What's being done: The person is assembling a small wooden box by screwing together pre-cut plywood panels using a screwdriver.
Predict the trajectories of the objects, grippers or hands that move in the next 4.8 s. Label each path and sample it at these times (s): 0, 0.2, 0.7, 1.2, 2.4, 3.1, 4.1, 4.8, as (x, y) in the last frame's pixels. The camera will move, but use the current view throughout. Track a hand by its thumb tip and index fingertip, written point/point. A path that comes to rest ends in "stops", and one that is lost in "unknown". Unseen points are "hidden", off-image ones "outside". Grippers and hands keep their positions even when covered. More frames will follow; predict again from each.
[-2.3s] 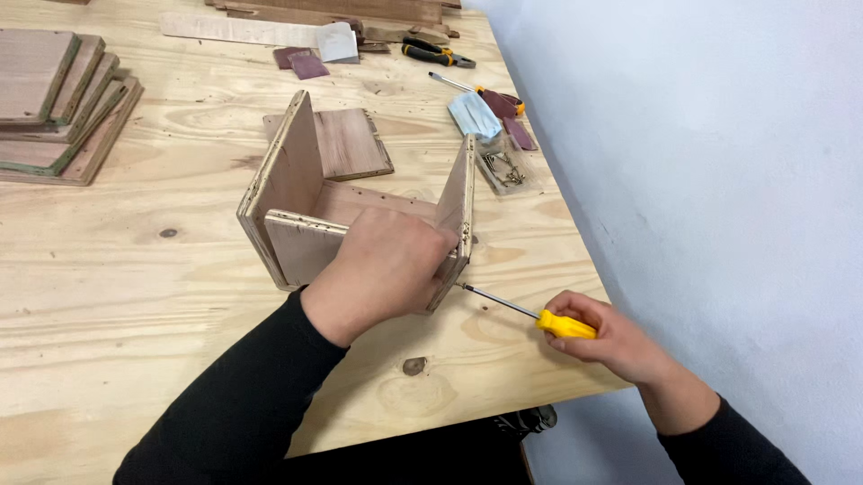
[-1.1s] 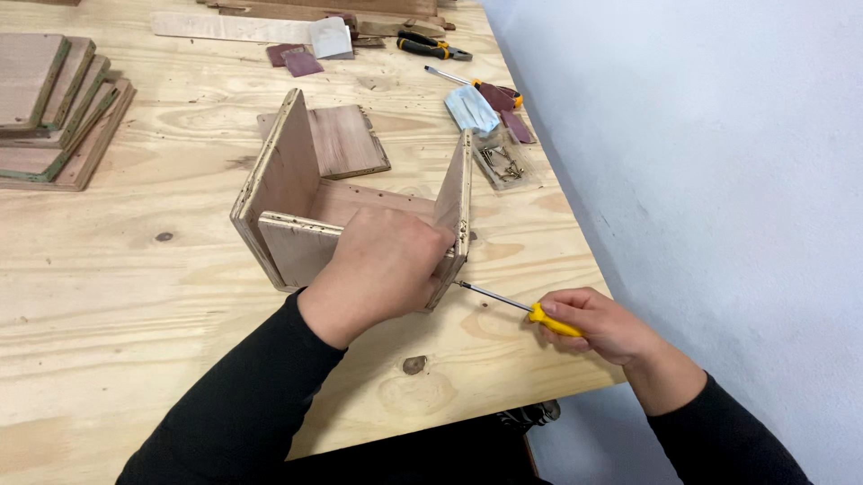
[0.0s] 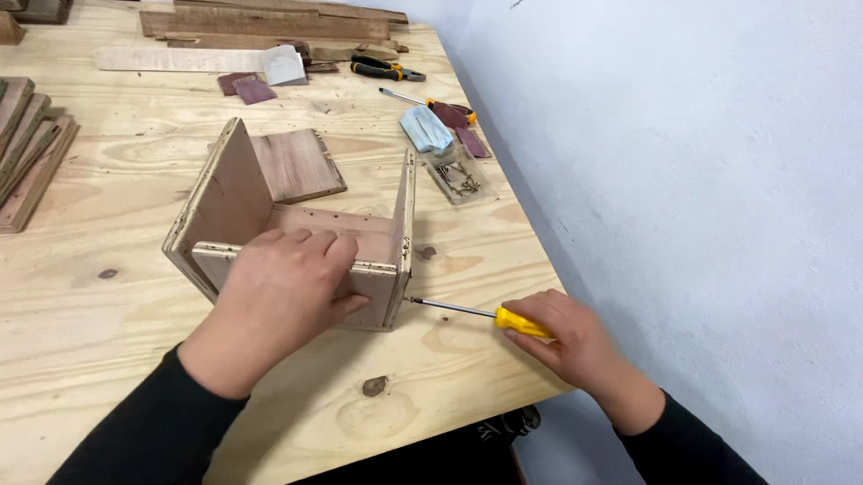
yellow-handled screwdriver: (503, 318) (501, 323) (502, 320) (495, 322) (495, 316) (495, 299) (505, 308) (502, 297)
right hand: (511, 334)/(507, 306) (501, 331)/(500, 307) (510, 339)/(505, 313) (500, 334)/(499, 334) (498, 303)/(489, 304) (497, 305)/(488, 289) (506, 314)/(510, 289) (508, 306)/(506, 287)

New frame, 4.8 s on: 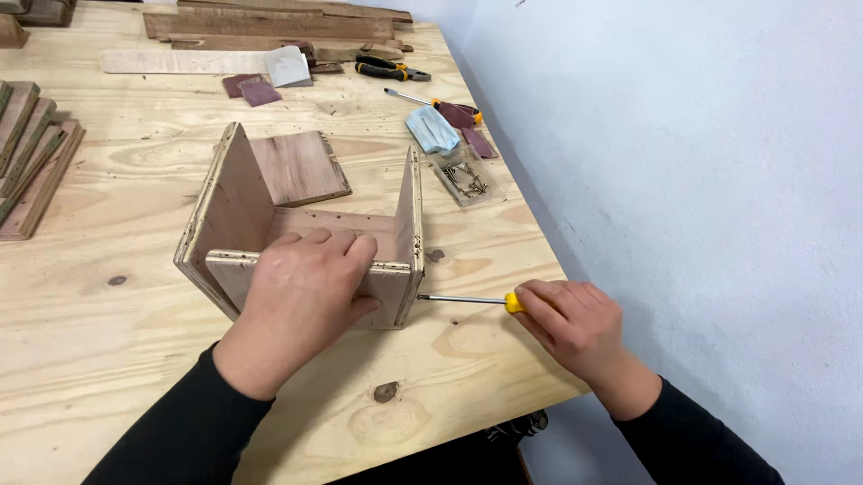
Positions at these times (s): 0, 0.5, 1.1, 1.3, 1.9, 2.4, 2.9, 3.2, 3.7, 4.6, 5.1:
yellow-handled screwdriver: (512, 302) (503, 311) (502, 312) (511, 291) (511, 282) (435, 267) (499, 298) (508, 298) (457, 214) (403, 399) (404, 392)
left hand: (367, 308)/(354, 267) (367, 307)/(354, 268) (368, 305)/(356, 268) (371, 303)/(355, 264) (402, 290)/(354, 267) (405, 290)/(354, 264) (388, 309)/(357, 253) (386, 306)/(357, 255) (393, 331)/(401, 304) (427, 209)/(414, 206) (428, 211)/(413, 207)
right hand: (519, 311)/(517, 292) (505, 326)/(504, 314) (499, 319)/(495, 327) (507, 305)/(507, 278) (471, 285)/(477, 260) (398, 286)/(399, 242) (493, 309)/(495, 293) (496, 315)/(500, 301) (441, 218)/(433, 222) (377, 383)/(388, 381) (370, 364)/(382, 357)

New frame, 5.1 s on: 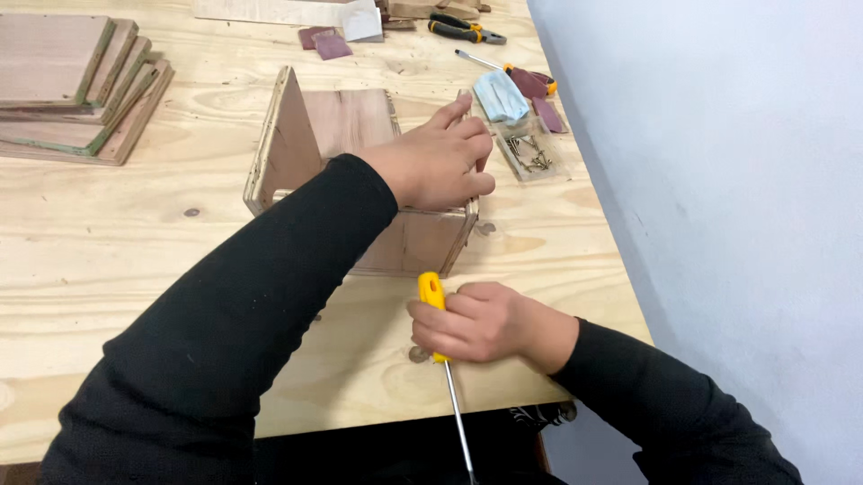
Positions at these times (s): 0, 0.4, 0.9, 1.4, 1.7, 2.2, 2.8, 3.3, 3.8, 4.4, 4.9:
yellow-handled screwdriver: (442, 356) (446, 333) (570, 267) (563, 263) (553, 257) (562, 262) (553, 260) (555, 245) (550, 260) (544, 259) (554, 253)
left hand: (489, 178)/(474, 173) (492, 187)/(473, 177) (448, 243)/(484, 179) (460, 235)/(487, 189) (459, 236)/(489, 188) (459, 243)/(487, 190) (458, 246)/(487, 193) (459, 246)/(487, 196) (457, 241)/(487, 192) (458, 250)/(490, 191) (455, 254)/(490, 189)
right hand: (412, 323)/(424, 319) (425, 312)/(435, 313) (561, 279)/(571, 270) (552, 274)/(557, 257) (546, 271)/(553, 252) (561, 272)/(564, 248) (551, 269)/(553, 246) (555, 255)/(557, 231) (550, 264)/(551, 263) (546, 258)/(538, 260) (546, 258)/(555, 232)

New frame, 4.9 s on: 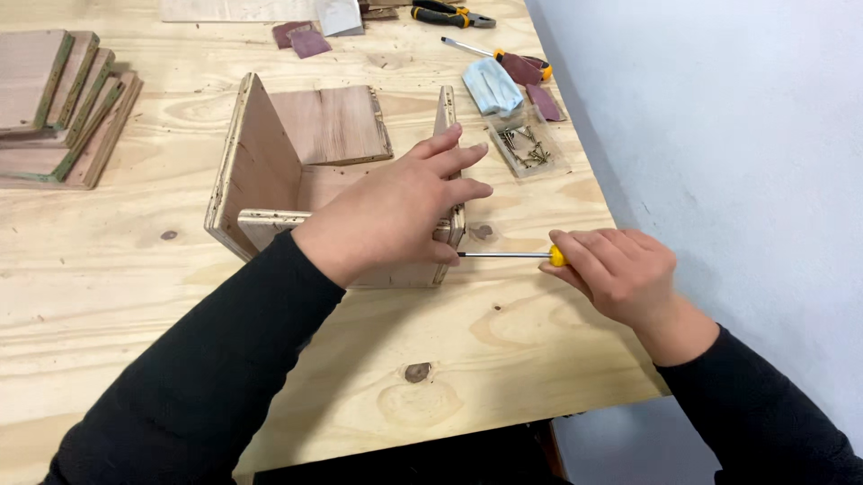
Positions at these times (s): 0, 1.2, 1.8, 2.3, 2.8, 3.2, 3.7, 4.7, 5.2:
yellow-handled screwdriver: (554, 256) (540, 279) stops
partly assembled plywood box: (340, 194) (338, 186) (328, 191) (329, 197) (311, 190) (316, 196) (325, 201) (324, 194) (325, 194)
clear plastic box of screws: (525, 148) (525, 148) (514, 142) (508, 153) (519, 162) stops
small brass screw: hidden hidden hidden hidden (513, 143) (470, 235) (441, 279) stops
left hand: (448, 262)/(483, 189) (482, 218)/(476, 176) (468, 217)/(470, 191) (462, 224)/(467, 186) (446, 228)/(451, 194) (449, 234)/(457, 196) (396, 261)/(391, 211) (412, 279)/(389, 210) (428, 286)/(393, 216)
right hand: (546, 261)/(555, 233) (539, 142)/(539, 143) (532, 148)/(531, 157) (501, 164)/(512, 167) (521, 154)/(519, 145) (477, 243)/(475, 223) (453, 285)/(449, 273) (439, 288)/(437, 276) (440, 283)/(440, 278)

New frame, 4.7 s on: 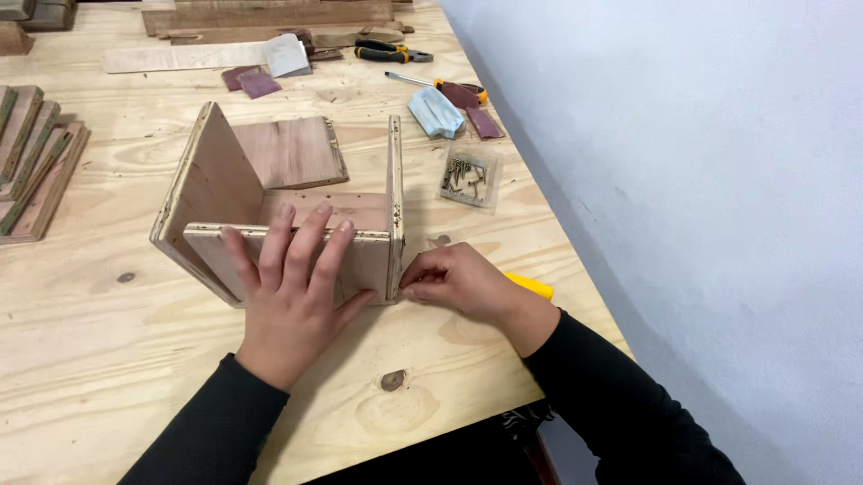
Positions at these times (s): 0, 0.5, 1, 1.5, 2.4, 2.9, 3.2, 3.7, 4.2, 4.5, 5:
yellow-handled screwdriver: (512, 278) (512, 278) (512, 278) (512, 278) (512, 278) (512, 278) (512, 278) (491, 275) stops
partly assembled plywood box: (286, 216) (287, 215) (288, 215) (289, 215) (298, 226) (295, 229) (300, 226) (287, 211) (290, 210) (291, 205) (290, 213)
left hand: (379, 289)/(349, 224) (394, 292)/(354, 230) (394, 286)/(356, 232) (390, 285)/(359, 230) (398, 235)/(401, 236) (394, 235)/(398, 233) (398, 235)/(394, 249) (401, 252)/(360, 237) (408, 248)/(372, 224) (408, 263)/(377, 212) (409, 280)/(399, 228)
right hand: (406, 297)/(403, 286) (407, 292)/(406, 288) (412, 292)/(407, 286) (406, 290)/(408, 289) (405, 292)/(402, 284) (403, 289)/(400, 292) (401, 289)/(402, 299) (479, 285)/(485, 257) (487, 291)/(486, 272) (490, 293)/(490, 276) (494, 286)/(497, 268)

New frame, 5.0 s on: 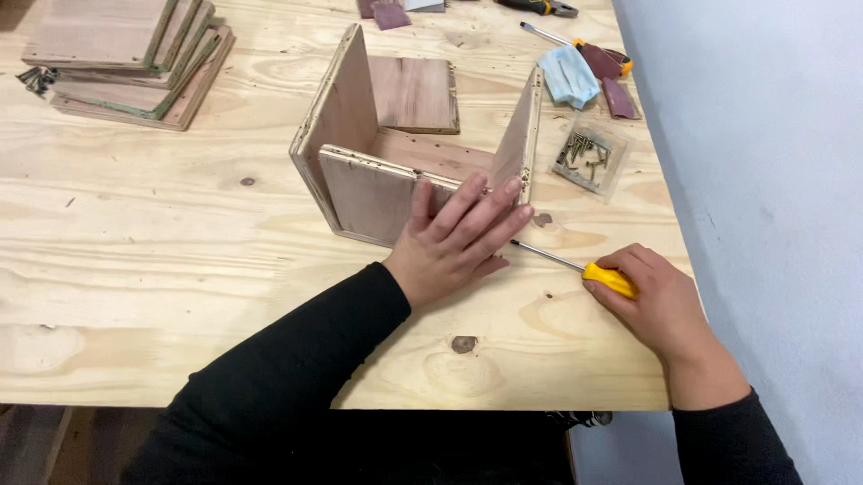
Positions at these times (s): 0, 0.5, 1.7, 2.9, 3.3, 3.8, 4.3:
yellow-handled screwdriver: (591, 272) (590, 271) (567, 276) (567, 276) (577, 287) (587, 297) (455, 352)
left hand: (515, 256)/(523, 200) (441, 212)/(388, 168) (377, 189)/(343, 162) (418, 198)/(365, 162) (416, 197)/(368, 156) (419, 197)/(363, 170) (421, 200)/(370, 166)
right hand: (591, 283)/(599, 266) (561, 267)/(574, 238) (456, 219)/(461, 161) (461, 251)/(523, 163) (507, 245)/(538, 158) (567, 307)/(579, 300) (419, 363)/(455, 346)

